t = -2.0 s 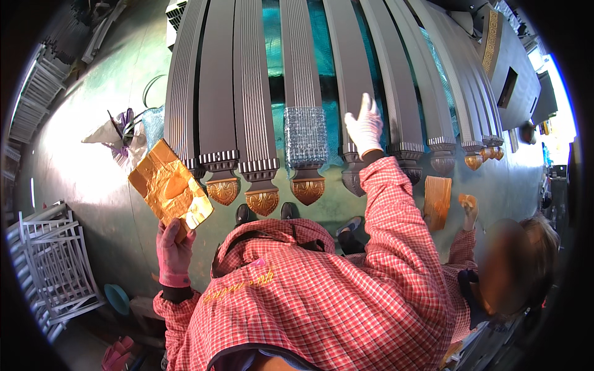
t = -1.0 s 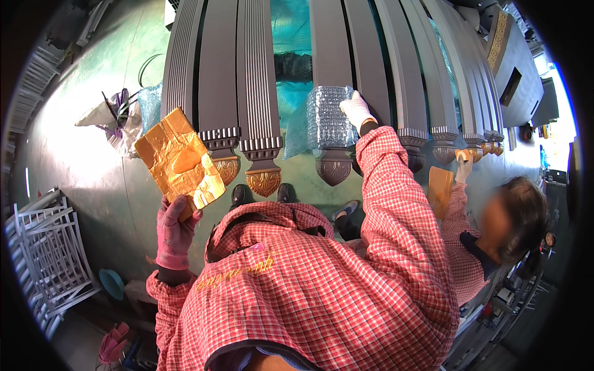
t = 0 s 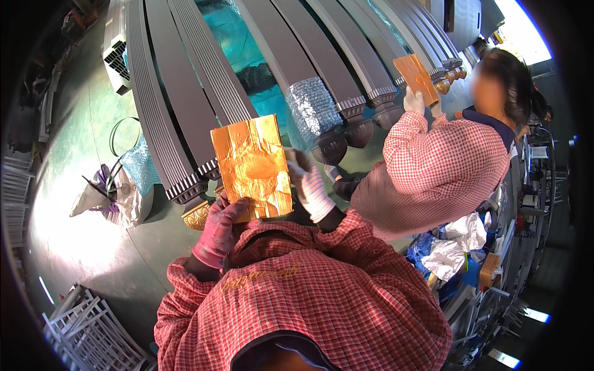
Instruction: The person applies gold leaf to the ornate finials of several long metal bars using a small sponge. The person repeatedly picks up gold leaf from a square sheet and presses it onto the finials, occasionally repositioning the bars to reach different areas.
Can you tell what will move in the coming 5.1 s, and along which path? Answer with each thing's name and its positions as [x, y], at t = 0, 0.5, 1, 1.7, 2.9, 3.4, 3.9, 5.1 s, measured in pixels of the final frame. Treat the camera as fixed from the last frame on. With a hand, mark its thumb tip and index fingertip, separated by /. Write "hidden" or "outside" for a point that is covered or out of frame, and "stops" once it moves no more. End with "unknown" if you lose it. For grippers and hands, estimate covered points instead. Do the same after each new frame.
square gold leaf sheet: [251, 168] [284, 155] [289, 151] [242, 155] [242, 152] [247, 148] [249, 143] [276, 143]
small sponge: hidden [346, 133] [362, 124] [395, 125] [365, 125] [359, 137] [373, 154] [373, 121]
left hand: [240, 203]/[245, 187] [276, 185]/[279, 178] [282, 179]/[285, 171] [242, 183]/[239, 173] [241, 182]/[239, 173] [244, 180]/[242, 171] [245, 176]/[244, 165] [272, 172]/[272, 163]
right hand: [292, 161]/[285, 151] [344, 148]/[351, 124] [361, 130]/[364, 117] [389, 131]/[395, 119] [365, 129]/[367, 119] [364, 140]/[371, 128] [365, 158]/[372, 151] [373, 128]/[375, 119]

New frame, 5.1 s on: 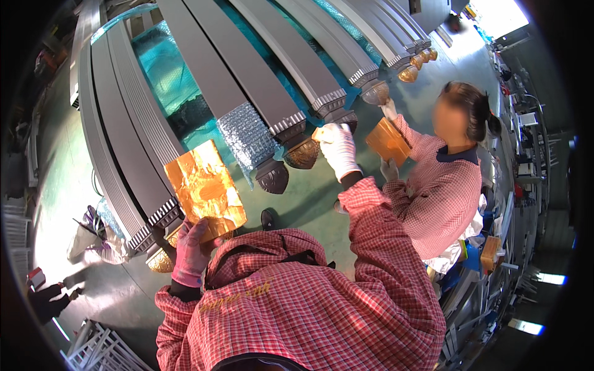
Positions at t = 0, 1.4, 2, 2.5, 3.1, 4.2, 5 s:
square gold leaf sheet: [205, 189] [225, 173] [233, 175] [232, 189] [189, 207] [185, 206] [180, 216]
small sponge: [320, 134] [358, 138] [325, 153] [260, 188] [326, 134] [310, 169] [319, 134]
left hand: [203, 219]/[205, 208] [220, 201]/[223, 192] [225, 204]/[229, 192] [225, 218]/[229, 204] [196, 236]/[195, 229] [190, 238]/[188, 229] [191, 247]/[187, 237]
right hand: [322, 142]/[323, 132] [366, 143]/[361, 135] [323, 163]/[331, 146] [267, 192]/[266, 171] [318, 140]/[321, 133] [310, 173]/[314, 161] [314, 141]/[320, 131]

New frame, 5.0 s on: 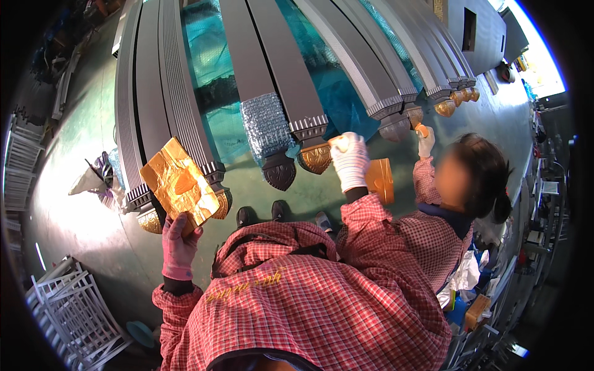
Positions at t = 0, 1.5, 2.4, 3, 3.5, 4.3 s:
square gold leaf sheet: [179, 184] [195, 166] [196, 190] [149, 186] [147, 189] [156, 185]
small sponge: [338, 143] [345, 152] [214, 198] [286, 171] [308, 163] [302, 190]
left hand: [180, 215]/[180, 205] [190, 195]/[194, 184] [183, 214]/[192, 205] [147, 214]/[149, 205] [146, 216]/[148, 208] [152, 214]/[155, 204]
right hand: [332, 149]/[340, 140] [342, 156]/[349, 146] [220, 203]/[221, 184] [283, 179]/[290, 167] [297, 166]/[303, 158] [297, 193]/[307, 184]

